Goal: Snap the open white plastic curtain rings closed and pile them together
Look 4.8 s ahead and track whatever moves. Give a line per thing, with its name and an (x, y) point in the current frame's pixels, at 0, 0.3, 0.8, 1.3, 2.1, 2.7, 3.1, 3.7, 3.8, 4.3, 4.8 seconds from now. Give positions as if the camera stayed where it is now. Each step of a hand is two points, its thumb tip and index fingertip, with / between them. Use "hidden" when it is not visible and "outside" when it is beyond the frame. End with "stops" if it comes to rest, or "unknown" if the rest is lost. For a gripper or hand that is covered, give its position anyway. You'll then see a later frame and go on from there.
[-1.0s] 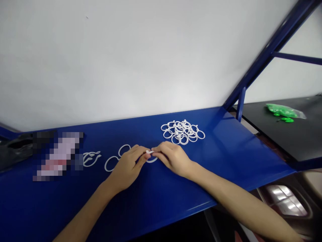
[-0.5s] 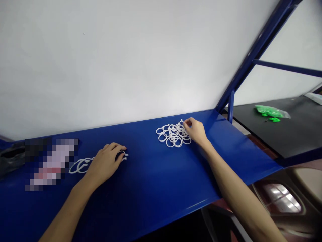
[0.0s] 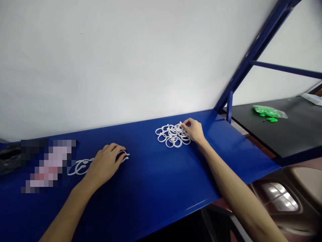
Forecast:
white plastic curtain ring: (184, 128) (187, 125) (189, 122) (177, 125) hidden hidden hidden hidden hidden hidden hidden
white plastic curtain ring: (122, 157) (123, 157) (123, 156) (124, 158) (141, 159) (148, 164) (167, 123) (172, 125) hidden hidden hidden
white plastic curtain ring: (106, 170) (106, 170) (106, 170) (106, 170) (106, 170) (106, 170) (106, 170) (108, 168) (113, 166) (138, 155) (145, 163)
left hand: (125, 153)/(126, 151) (125, 153)/(126, 151) (126, 153)/(126, 151) (124, 152)/(124, 152) (137, 155)/(134, 161) (145, 160)/(144, 168) (112, 150)/(117, 145) (115, 163)/(116, 163) (118, 159)/(116, 162) (136, 152)/(133, 156) (142, 160)/(142, 165)
right hand: (182, 124)/(184, 125) (186, 122)/(187, 123) (187, 121)/(188, 122) (177, 123)/(176, 122) (144, 159)/(144, 154) (151, 164)/(148, 169) (169, 120)/(167, 119) (173, 121)/(171, 123) (173, 119)/(171, 121) (142, 157)/(141, 153) (150, 162)/(144, 164)

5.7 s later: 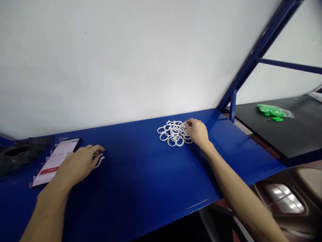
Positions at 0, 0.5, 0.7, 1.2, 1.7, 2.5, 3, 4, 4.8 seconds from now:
white plastic curtain ring: (122, 158) (141, 155) (145, 156) (146, 158) (154, 147) (173, 135) hidden hidden hidden
white plastic curtain ring: (114, 161) (133, 159) (133, 158) (135, 156) (137, 154) (141, 157) (149, 160) (179, 129) hidden
right hand: (187, 124)/(186, 124) (152, 156)/(151, 149) (150, 159)/(150, 156) (152, 160)/(149, 162) (160, 144)/(156, 144) (168, 134)/(168, 133) (153, 159)/(149, 161) (177, 128)/(177, 124) (151, 166)/(150, 161)

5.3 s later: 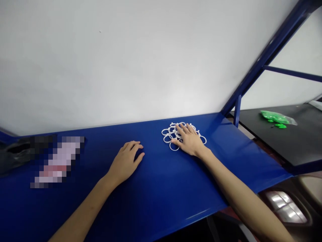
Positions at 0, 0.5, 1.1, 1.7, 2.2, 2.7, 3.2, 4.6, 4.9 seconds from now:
white plastic curtain ring: hidden hidden (168, 150) (168, 149) (155, 153) (149, 158) (155, 160) stops
white plastic curtain ring: hidden hidden hidden hidden hidden (172, 150) (157, 157) stops
white plastic curtain ring: hidden hidden hidden hidden hidden hidden (174, 147) (160, 154) (158, 156)
left hand: (143, 152)/(143, 149) (143, 153)/(143, 148) (143, 152)/(143, 148) (143, 152)/(143, 148) (156, 164)/(157, 161) (152, 164)/(151, 164) (155, 164)/(151, 166) (155, 164)/(154, 155) (154, 163)/(155, 152)
right hand: (171, 141)/(176, 126) (164, 152)/(167, 131) (171, 142)/(175, 129) (167, 156)/(167, 151) (163, 161)/(158, 161) (177, 153)/(175, 151) (158, 164)/(159, 164) (162, 161)/(161, 161) (159, 165)/(159, 163)

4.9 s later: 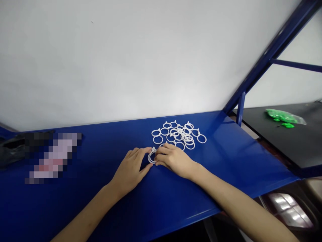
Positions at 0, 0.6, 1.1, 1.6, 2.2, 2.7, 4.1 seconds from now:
white plastic curtain ring: (152, 159) (153, 159) (151, 163) (148, 157) (118, 144) (113, 141) (109, 141)
white plastic curtain ring: (153, 157) (154, 157) (151, 161) (148, 156) (118, 142) (113, 140) (109, 140)
white plastic curtain ring: (154, 155) (154, 155) (151, 159) (148, 154) (117, 141) (112, 138) (108, 138)
white plastic curtain ring: (164, 147) (164, 147) (164, 147) (164, 147) (165, 148) hidden (153, 162)
white plastic curtain ring: (158, 140) (158, 140) (158, 140) (158, 140) (158, 140) (158, 140) (154, 160)
white plastic curtain ring: (156, 133) (156, 133) (156, 133) (156, 133) (156, 133) (156, 133) (154, 158)
left hand: (150, 162)/(152, 150) (151, 162)/(152, 153) (148, 165)/(149, 170) (146, 158)/(146, 164) (116, 147)/(117, 148) (111, 145)/(114, 144) (151, 162)/(149, 167)
right hand: (155, 163)/(155, 161) (155, 165)/(154, 163) (155, 165)/(156, 167) (153, 161)/(153, 161) (165, 153)/(167, 154) (161, 133)/(162, 136) (155, 165)/(158, 167)

